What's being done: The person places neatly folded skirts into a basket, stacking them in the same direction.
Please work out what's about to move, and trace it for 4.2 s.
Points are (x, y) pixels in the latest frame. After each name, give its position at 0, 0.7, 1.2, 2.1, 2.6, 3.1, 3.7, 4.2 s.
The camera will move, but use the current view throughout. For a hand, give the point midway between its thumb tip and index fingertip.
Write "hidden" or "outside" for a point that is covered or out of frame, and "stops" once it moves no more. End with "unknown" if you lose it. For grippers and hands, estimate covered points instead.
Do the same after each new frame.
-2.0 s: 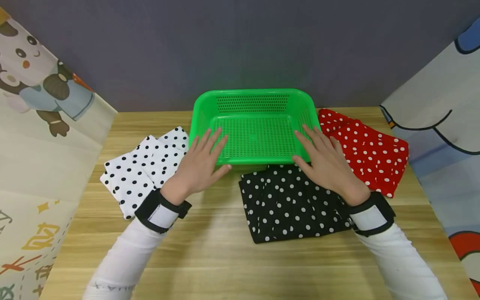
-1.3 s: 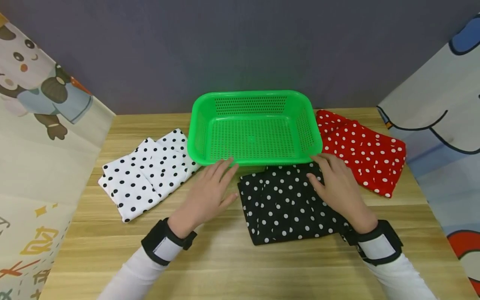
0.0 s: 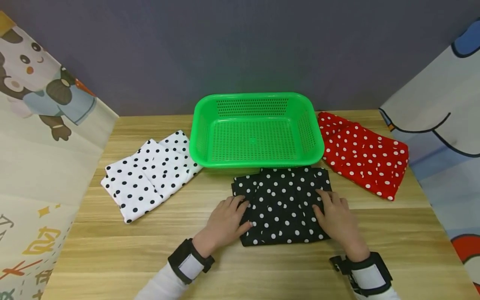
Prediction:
black polka-dot skirt: (282, 207) (266, 207) (258, 209) (259, 208) (258, 208) (259, 211) (260, 209) (260, 192)
left hand: (252, 214) (233, 213) (223, 212) (220, 206) (221, 205) (221, 209) (220, 216) (218, 198)
right hand: (321, 200) (307, 200) (298, 201) (303, 202) (299, 201) (299, 204) (305, 205) (306, 188)

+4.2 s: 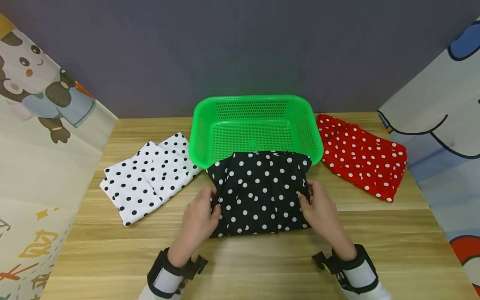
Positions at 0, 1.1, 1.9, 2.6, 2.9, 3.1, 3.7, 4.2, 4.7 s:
black polka-dot skirt: (260, 193) (257, 149) (257, 126) (254, 131) (254, 135) (254, 137) (254, 139) (253, 141) (250, 141)
left hand: (219, 200) (217, 150) (219, 124) (220, 128) (223, 126) (224, 129) (224, 132) (221, 134) (225, 131)
right hand: (306, 190) (302, 140) (298, 116) (288, 123) (286, 127) (285, 129) (284, 131) (284, 129) (286, 126)

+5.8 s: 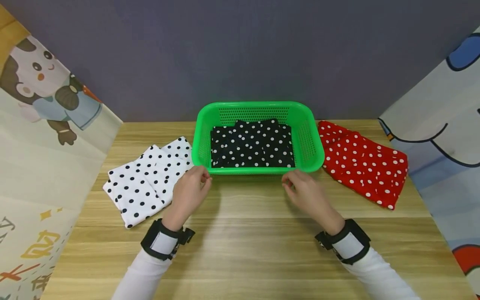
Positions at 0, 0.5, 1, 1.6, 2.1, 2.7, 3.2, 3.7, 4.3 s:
white polka-dot skirt: (151, 182) (151, 182) (151, 182) (153, 183) (157, 192) (162, 207) (173, 217) (186, 221) (209, 221)
left hand: (209, 179) (187, 186) (170, 183) (164, 187) (165, 201) (166, 220) (176, 233) (188, 237) (212, 235)
right hand: (287, 185) (282, 194) (277, 198) (276, 199) (274, 200) (270, 201) (261, 205) (242, 216) (240, 222)

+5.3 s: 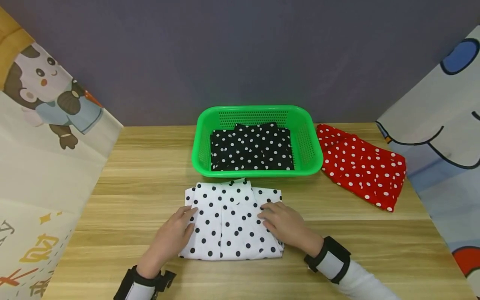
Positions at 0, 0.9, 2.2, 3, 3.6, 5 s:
white polka-dot skirt: (233, 221) (254, 221) (260, 221) (260, 221) (259, 224) (260, 225)
left hand: (196, 219) (217, 221) (219, 210) (221, 211) (222, 215) (221, 221)
right hand: (263, 222) (283, 219) (304, 207) (302, 207) (300, 212) (303, 219)

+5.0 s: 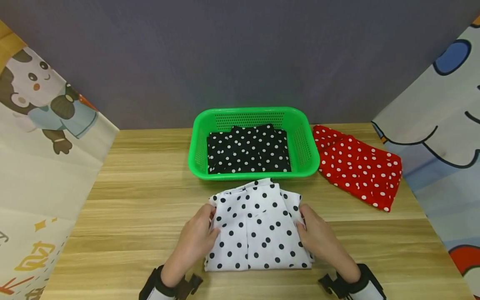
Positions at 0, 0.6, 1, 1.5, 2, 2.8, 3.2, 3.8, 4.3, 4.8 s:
white polka-dot skirt: (257, 227) (257, 212) (258, 211) (258, 209) (258, 194) (258, 171) (257, 159) (257, 143) (254, 135) (254, 139)
left hand: (218, 224) (218, 212) (218, 211) (217, 209) (217, 192) (218, 166) (219, 150) (218, 134) (216, 127) (219, 132)
right hand: (300, 221) (302, 207) (303, 206) (304, 203) (303, 187) (302, 160) (301, 146) (299, 130) (295, 120) (291, 124)

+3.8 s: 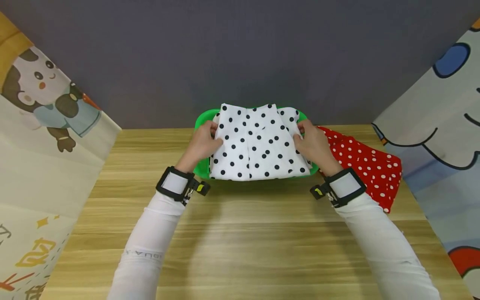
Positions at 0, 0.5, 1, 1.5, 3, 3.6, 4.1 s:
left hand: (220, 134) (218, 126) (221, 132) (226, 135) (225, 139) (222, 143) (217, 149)
right hand: (300, 130) (296, 121) (292, 125) (291, 129) (285, 139) (292, 146) (307, 153)

